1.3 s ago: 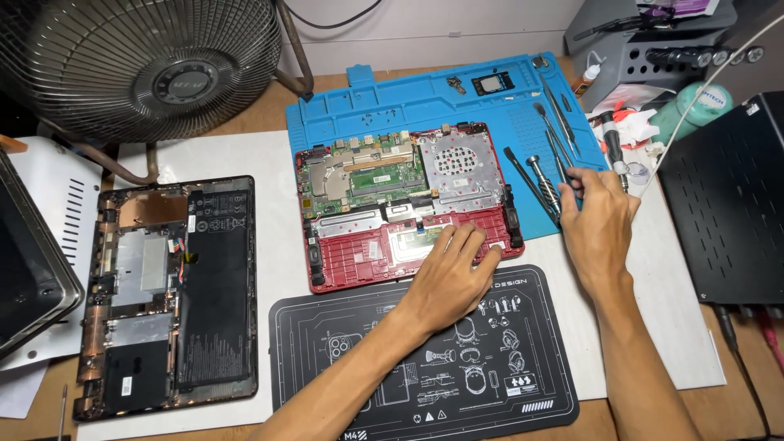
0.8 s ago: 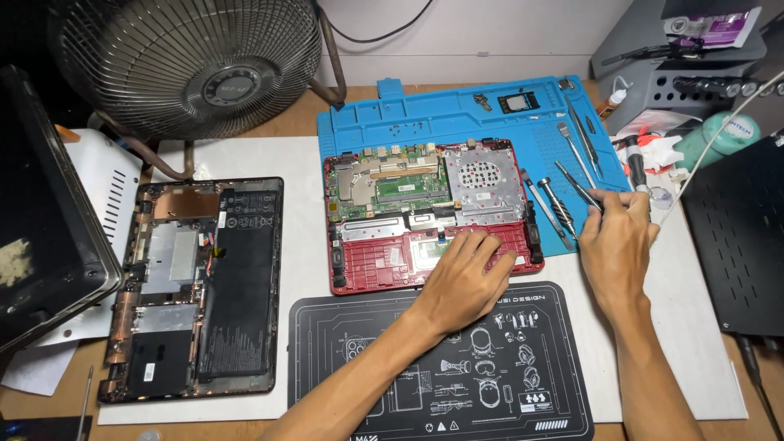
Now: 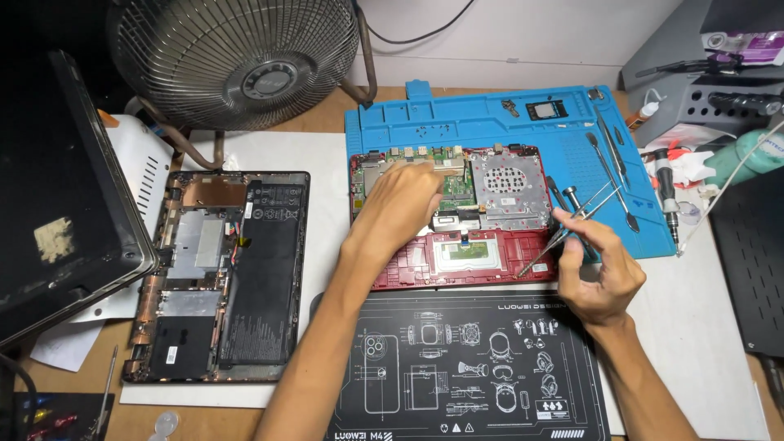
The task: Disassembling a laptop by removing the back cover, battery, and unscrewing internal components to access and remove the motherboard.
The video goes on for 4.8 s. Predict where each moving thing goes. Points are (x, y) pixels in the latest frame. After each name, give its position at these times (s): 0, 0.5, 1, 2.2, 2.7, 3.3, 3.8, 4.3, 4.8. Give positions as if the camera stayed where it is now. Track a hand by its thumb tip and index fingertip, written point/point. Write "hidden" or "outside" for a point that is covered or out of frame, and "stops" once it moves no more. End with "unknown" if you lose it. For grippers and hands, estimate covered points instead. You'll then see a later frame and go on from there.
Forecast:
metal tweezers: (566, 230) (514, 230) (493, 236) (511, 213) (508, 227) (497, 231) stops
left hand: (424, 192)/(421, 209) (421, 206)/(431, 211) (420, 207)/(420, 213) (426, 205)/(445, 186) (464, 249)/(459, 248) (463, 250)/(463, 249) (456, 260)/(461, 250) (453, 257)/(460, 250) (446, 254)/(457, 246)
right hand: (576, 236)/(573, 222) (517, 237)/(517, 227) (496, 243)/(488, 233) (521, 223)/(511, 209) (514, 231)/(510, 222) (507, 235)/(503, 227) (507, 235)/(505, 227) (507, 236)/(506, 230) (503, 239)/(503, 235)

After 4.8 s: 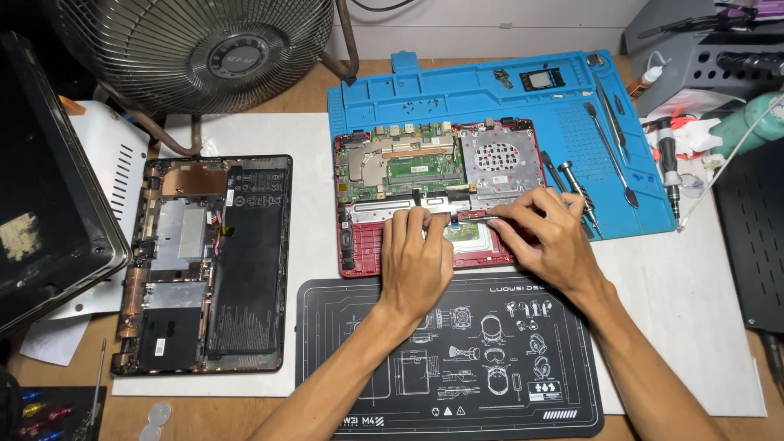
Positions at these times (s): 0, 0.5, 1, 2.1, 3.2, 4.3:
metal tweezers: (485, 217) (488, 216) (482, 218) (480, 216) (589, 163) (623, 151)
black and white ribbon cable: (436, 202) (436, 202) (436, 202) (437, 201) (547, 127) (588, 122)
left hand: (433, 237)/(445, 228) (435, 238)/(446, 227) (435, 239)/(447, 229) (438, 242)/(453, 240) (516, 191)/(517, 192) (539, 191)/(541, 174)
right hand: (492, 219)/(492, 214) (496, 218)/(497, 211) (492, 220)/(490, 215) (492, 218)/(491, 216) (592, 166)/(590, 165) (640, 165)/(641, 165)

